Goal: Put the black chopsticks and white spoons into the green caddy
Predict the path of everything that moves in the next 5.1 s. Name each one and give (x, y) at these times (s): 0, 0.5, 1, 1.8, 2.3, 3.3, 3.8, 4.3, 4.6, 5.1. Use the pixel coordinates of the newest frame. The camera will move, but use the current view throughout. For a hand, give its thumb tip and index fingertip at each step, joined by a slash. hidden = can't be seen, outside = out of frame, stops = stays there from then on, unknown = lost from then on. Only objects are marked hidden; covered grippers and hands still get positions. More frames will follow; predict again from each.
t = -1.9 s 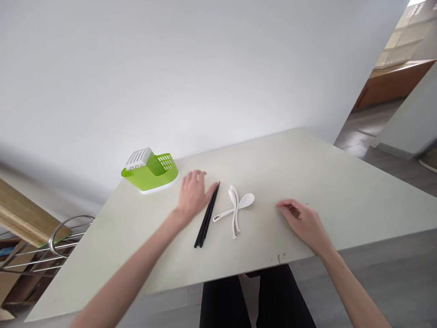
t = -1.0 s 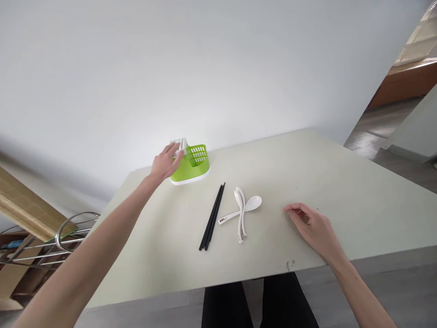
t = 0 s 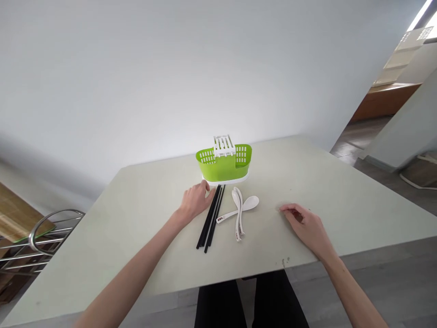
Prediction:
pair of black chopsticks: (208, 218) (208, 218) (208, 218) (199, 222) (192, 228) (180, 157) (198, 125) (210, 144) (211, 143) (214, 142)
left hand: (212, 183)/(208, 185) (210, 200)/(206, 202) (208, 202)/(206, 201) (206, 204)/(203, 203) (200, 208)/(196, 206) (180, 149)/(176, 150) (198, 121)/(194, 122) (211, 143)/(209, 143) (211, 143)/(210, 143) (194, 142)/(192, 142)
right hand: (285, 211)/(281, 212) (281, 209)/(277, 209) (250, 172)/(247, 157) (253, 179)/(246, 169) (254, 178)/(253, 162) (255, 178)/(254, 169) (254, 175)/(251, 171) (252, 175)/(248, 173) stops

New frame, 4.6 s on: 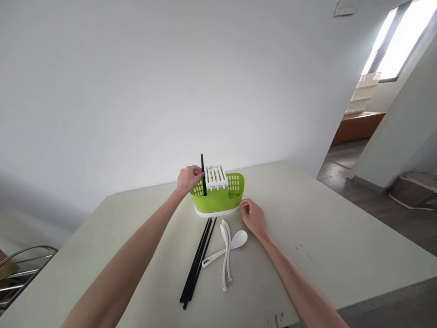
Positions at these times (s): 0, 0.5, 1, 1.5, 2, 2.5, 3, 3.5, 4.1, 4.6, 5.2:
pair of black chopsticks: (195, 261) (195, 261) (195, 261) (194, 263) (179, 262) (171, 226) (177, 156) (200, 174) stops
pair of black chopsticks: (201, 262) (201, 262) (201, 262) (201, 262) (201, 262) (201, 262) (201, 262) (201, 262) (201, 262) (200, 263) (166, 238)
left hand: (203, 174)/(203, 174) (185, 175)/(184, 174) (204, 238)/(200, 235) (203, 239)/(200, 234) (187, 242)/(186, 244) (167, 231)/(168, 235) (176, 152)/(174, 151) (203, 172)/(198, 172) (184, 175)/(177, 172) (208, 238)/(204, 233) (176, 221)/(178, 221)

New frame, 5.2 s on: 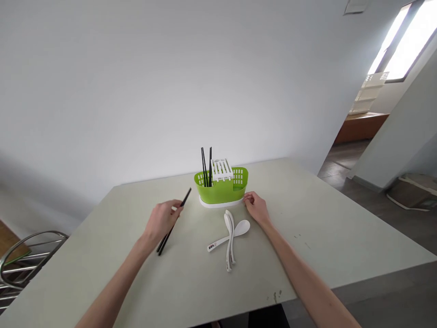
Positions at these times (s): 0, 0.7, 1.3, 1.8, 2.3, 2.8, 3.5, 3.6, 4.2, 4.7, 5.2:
pair of black chopsticks: (174, 222) (189, 160) (199, 166) stops
white soup spoon: (229, 236) (229, 236) (229, 236) (229, 236) (229, 236) (229, 239) (232, 244) (233, 245) (250, 243) (245, 187) (198, 170)
left hand: (182, 207)/(184, 208) (189, 154)/(185, 153) (201, 165)/(197, 165) (163, 203)/(165, 211) (168, 206)/(170, 215) (173, 209)/(174, 219) (214, 233)/(218, 230) (227, 239)/(234, 232) (229, 240)/(239, 235) (222, 239)/(230, 234) (219, 240)/(225, 236)
right hand: (247, 200)/(244, 198) (247, 198)/(244, 196) (248, 198)/(244, 196) (247, 199)/(244, 198) (243, 217)/(242, 218) (243, 222)/(252, 235) (246, 224)/(255, 238) (245, 225)/(253, 240) (263, 227)/(274, 242) (263, 174)/(270, 180) (201, 154)/(208, 155)

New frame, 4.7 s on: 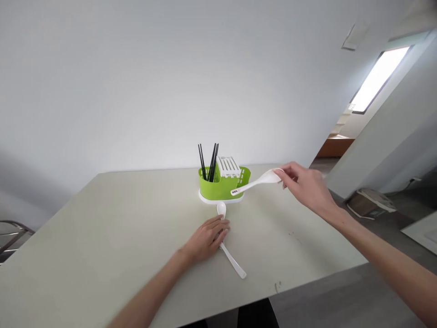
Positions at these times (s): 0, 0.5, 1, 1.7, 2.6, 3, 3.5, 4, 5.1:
white soup spoon: (258, 181) (211, 162) (211, 162) (203, 174) stops
white soup spoon: (222, 212) (222, 212) (222, 212) (222, 212) (222, 212) (222, 212) (220, 223) (214, 166) (202, 175)
left hand: (226, 232)/(233, 228) (223, 233)/(228, 230) (216, 223)/(220, 225) (216, 223)/(218, 226) (212, 220)/(215, 224) (208, 214)/(211, 219) (206, 213)/(209, 219) (207, 217)/(211, 222) (208, 221)/(211, 226)
right hand: (277, 171)/(280, 177) (217, 146)/(221, 148) (219, 146)/(223, 149) (202, 172)/(202, 167) (206, 179)/(206, 177) (226, 210)/(234, 213) (222, 215)/(225, 220) (218, 154)/(226, 156) (198, 182)/(206, 179)

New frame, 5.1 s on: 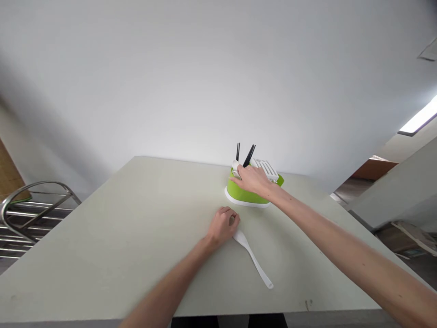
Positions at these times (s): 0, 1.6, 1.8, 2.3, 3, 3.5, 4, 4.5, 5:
green utensil caddy: (253, 188) (253, 188) (253, 188) (253, 188) (253, 188) (253, 188) (255, 185) (279, 183) (288, 183)
white soup spoon: (238, 171) (270, 167) stops
white soup spoon: (252, 256) (248, 252) (255, 201) (250, 166) (238, 172) (280, 174) stops
left hand: (236, 217)/(239, 223) (223, 201)/(226, 207) (224, 201)/(226, 207) (225, 203)/(227, 209) (226, 206)/(228, 211) (226, 206)/(227, 213) (227, 206)/(228, 213) (228, 205)/(227, 212) (226, 203)/(226, 209)
right hand: (233, 178)/(239, 176) (233, 230)/(236, 233) (244, 185)/(239, 188) (252, 152)/(248, 151) (240, 169)/(240, 170) (239, 181)/(238, 175) (255, 184)/(255, 167) (285, 183)/(284, 166) (301, 186)/(299, 167)

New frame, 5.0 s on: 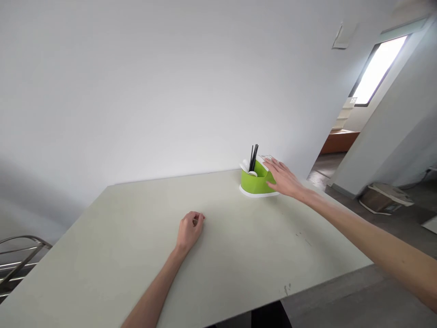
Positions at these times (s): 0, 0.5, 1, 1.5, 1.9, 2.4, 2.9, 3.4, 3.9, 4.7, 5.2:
left hand: (202, 215)/(204, 221) (199, 219)/(199, 227) (198, 219)/(195, 230) (179, 244)/(172, 256) (177, 243)/(173, 256) (171, 261)/(172, 269) (160, 276)/(162, 278) (156, 274)/(156, 269) (157, 277)/(156, 273) (160, 278)/(161, 272) (155, 279)/(159, 275)
right hand: (268, 180)/(262, 163) (278, 226)/(271, 211) (281, 227)/(272, 212) (283, 230)/(276, 214) (283, 233)/(277, 217) (284, 237)/(277, 222) (288, 240)/(280, 226) (288, 239)/(281, 224) (282, 201)/(286, 182) (268, 201)/(270, 183) (250, 214)/(250, 193)

